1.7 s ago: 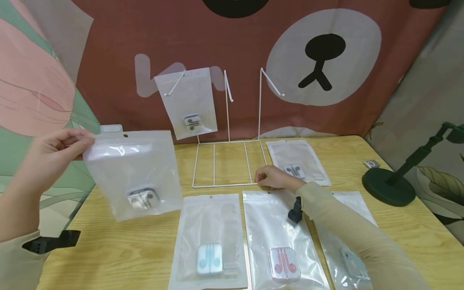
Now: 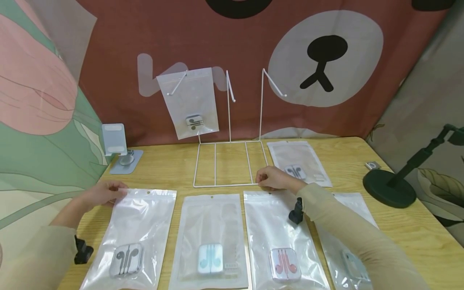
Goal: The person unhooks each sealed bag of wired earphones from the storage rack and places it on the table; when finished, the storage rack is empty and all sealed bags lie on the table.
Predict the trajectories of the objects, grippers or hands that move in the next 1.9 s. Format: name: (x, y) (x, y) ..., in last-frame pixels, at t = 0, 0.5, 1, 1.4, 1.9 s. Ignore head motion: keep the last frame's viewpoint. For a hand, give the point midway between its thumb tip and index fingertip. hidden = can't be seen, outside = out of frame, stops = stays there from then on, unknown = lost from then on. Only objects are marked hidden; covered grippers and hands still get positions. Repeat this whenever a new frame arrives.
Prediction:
left hand: (129, 193) (129, 201) (130, 177) (142, 111) (161, 80)

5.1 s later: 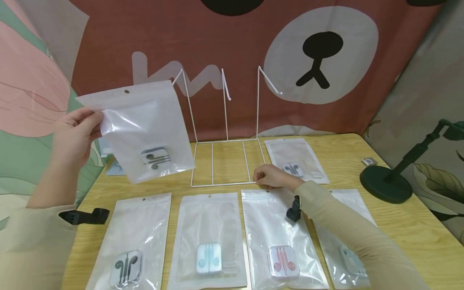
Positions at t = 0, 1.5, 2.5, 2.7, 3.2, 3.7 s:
sealed bag of black earphones: (141, 132) (162, 156) (166, 159) stops
left hand: (105, 110) (137, 133) (146, 144) (146, 147) (150, 153) (156, 155)

